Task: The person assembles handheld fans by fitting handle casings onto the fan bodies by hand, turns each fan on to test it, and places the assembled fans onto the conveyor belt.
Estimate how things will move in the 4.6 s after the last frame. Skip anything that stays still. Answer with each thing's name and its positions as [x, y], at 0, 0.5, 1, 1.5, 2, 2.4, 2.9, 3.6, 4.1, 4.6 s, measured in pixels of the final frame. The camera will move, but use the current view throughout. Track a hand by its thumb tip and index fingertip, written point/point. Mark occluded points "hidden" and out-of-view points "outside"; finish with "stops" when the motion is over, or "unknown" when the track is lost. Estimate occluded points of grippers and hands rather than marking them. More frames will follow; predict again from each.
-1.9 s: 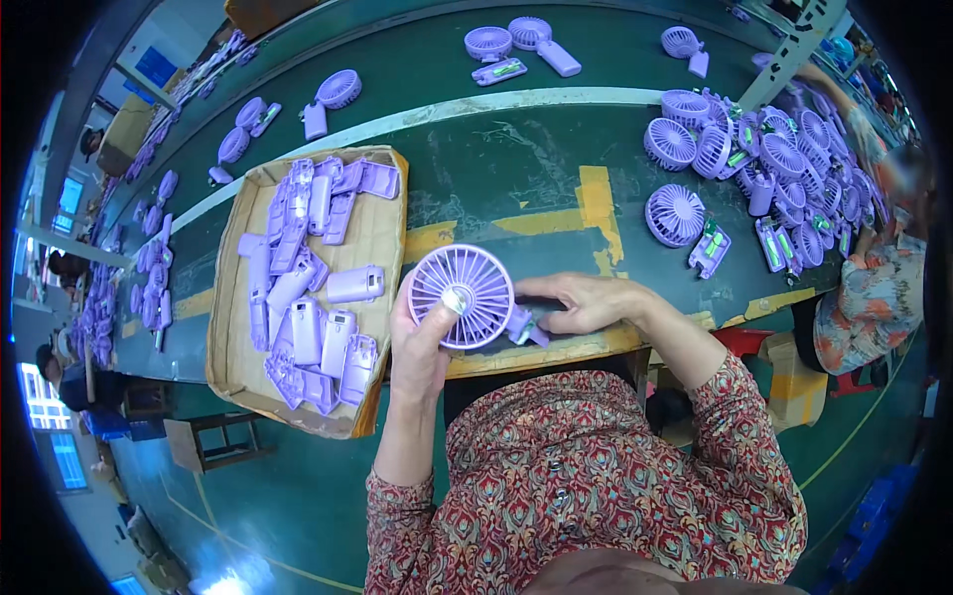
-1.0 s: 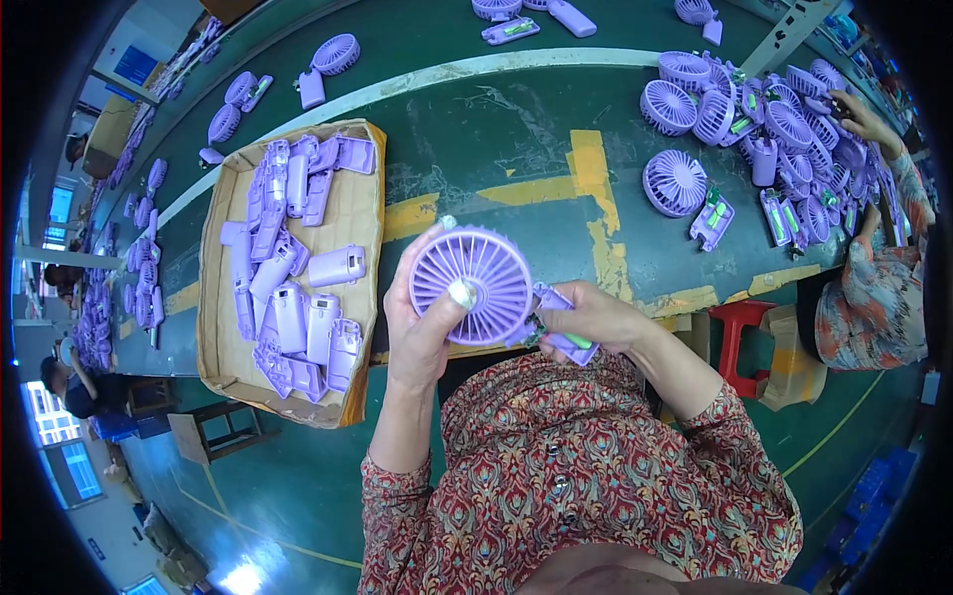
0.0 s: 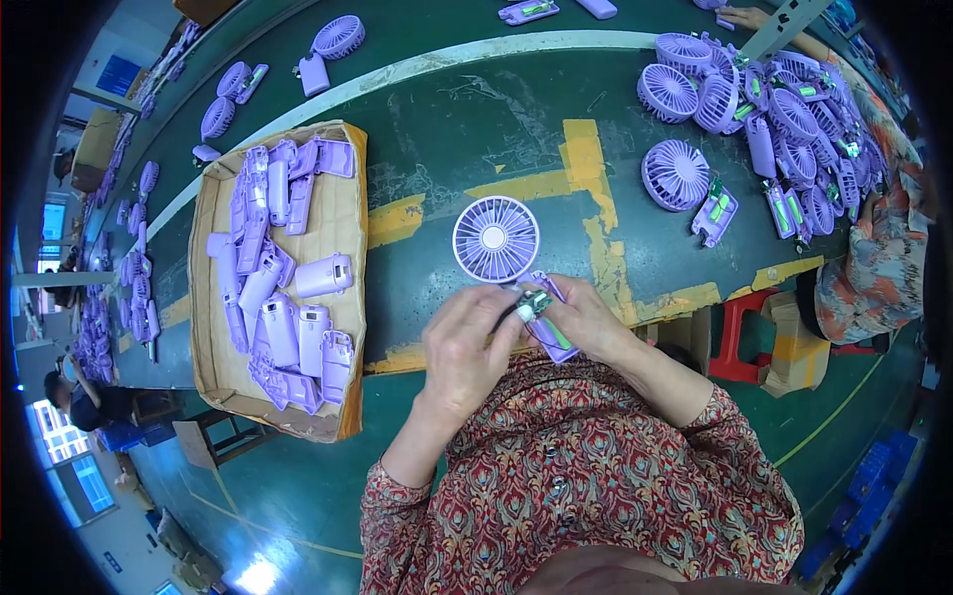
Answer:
purple handle casing: [323, 275] [323, 275] [323, 275] [323, 275] [323, 275] [323, 275] [330, 272] [467, 302] [511, 313] [512, 318]
left hand: [508, 312]/[506, 292] [498, 314]/[498, 306] [504, 314]/[503, 306] [504, 312]/[505, 302] [514, 326]/[523, 298] [514, 329]/[524, 291] [327, 287]/[333, 249] [476, 331]/[442, 288] [524, 340]/[484, 298] [525, 345]/[484, 302]
right hand: [527, 289]/[517, 301] [532, 288]/[518, 301] [543, 273]/[516, 286] [539, 282]/[515, 297] [531, 313]/[513, 300] [531, 310]/[513, 289] [545, 283]/[522, 285] [536, 283]/[513, 282] [533, 291]/[511, 274] unknown

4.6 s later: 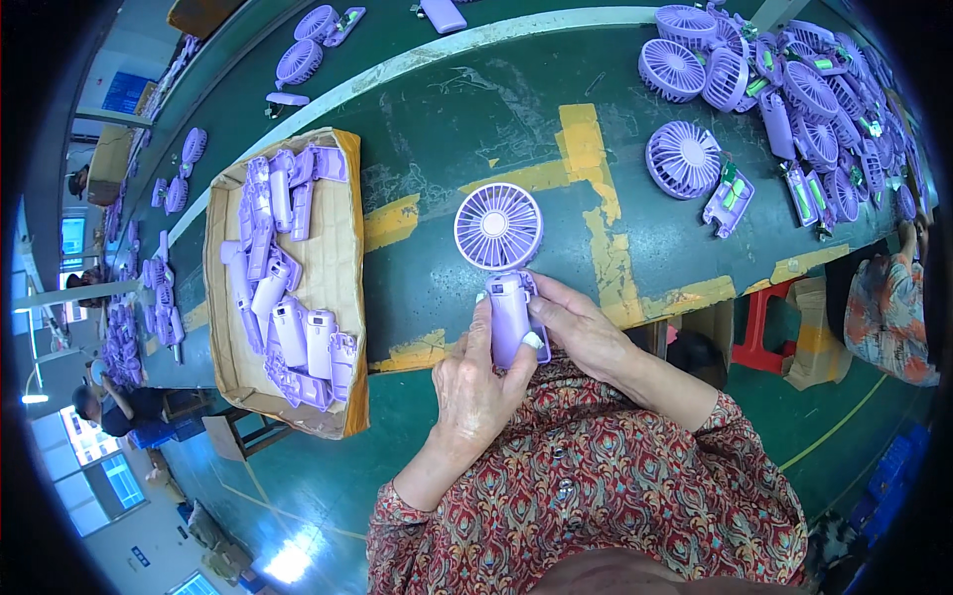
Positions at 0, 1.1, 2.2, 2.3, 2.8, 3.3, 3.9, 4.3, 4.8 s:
purple handheld fan: hidden [499, 267] [514, 266] [514, 265] [514, 265] [508, 267] [508, 267] [522, 259] [521, 263]
purple handle casing: [509, 318] [512, 322] [523, 323] [523, 323] [519, 325] [519, 326] [518, 326] [472, 308] [454, 288]
left hand: [524, 346]/[481, 302] [528, 356]/[488, 309] [536, 356]/[494, 306] [536, 356]/[494, 306] [531, 357]/[493, 305] [529, 359]/[489, 310] [533, 357]/[491, 310] [489, 341]/[449, 300] [509, 311]/[510, 303]

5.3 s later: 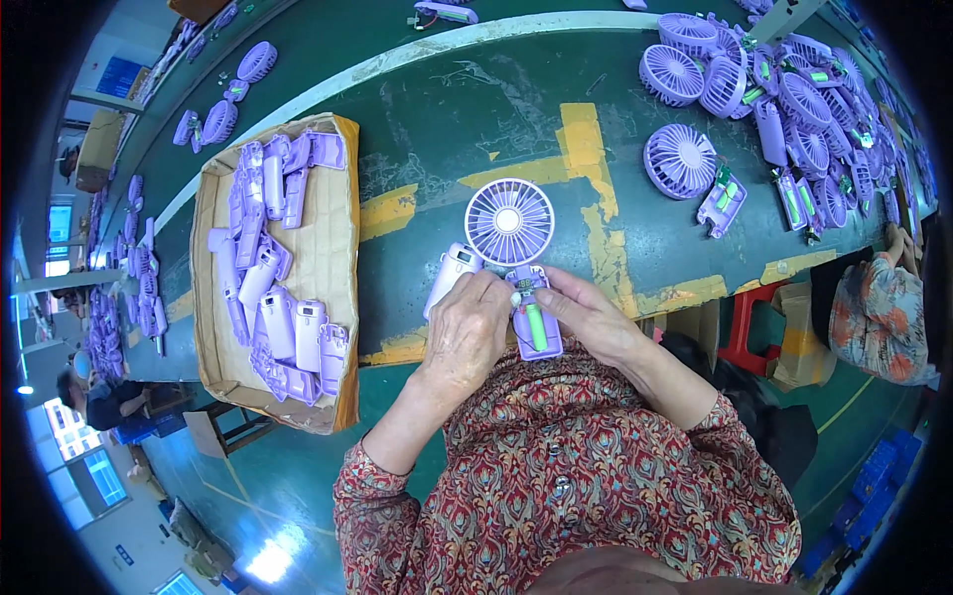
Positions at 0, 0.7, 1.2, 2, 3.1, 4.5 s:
purple handle casing: [451, 278] [467, 305] [513, 317] [513, 323] [518, 321] [459, 269]
left hand: [503, 303]/[504, 295] [481, 324]/[447, 306] [526, 341]/[485, 298] [524, 352]/[483, 304] [532, 354]/[489, 303] [504, 296]/[504, 284]
right hand: [538, 291]/[517, 277] [533, 288]/[512, 279] [534, 303]/[513, 271] [532, 326]/[507, 273] [518, 317]/[518, 272] [531, 276]/[511, 266]

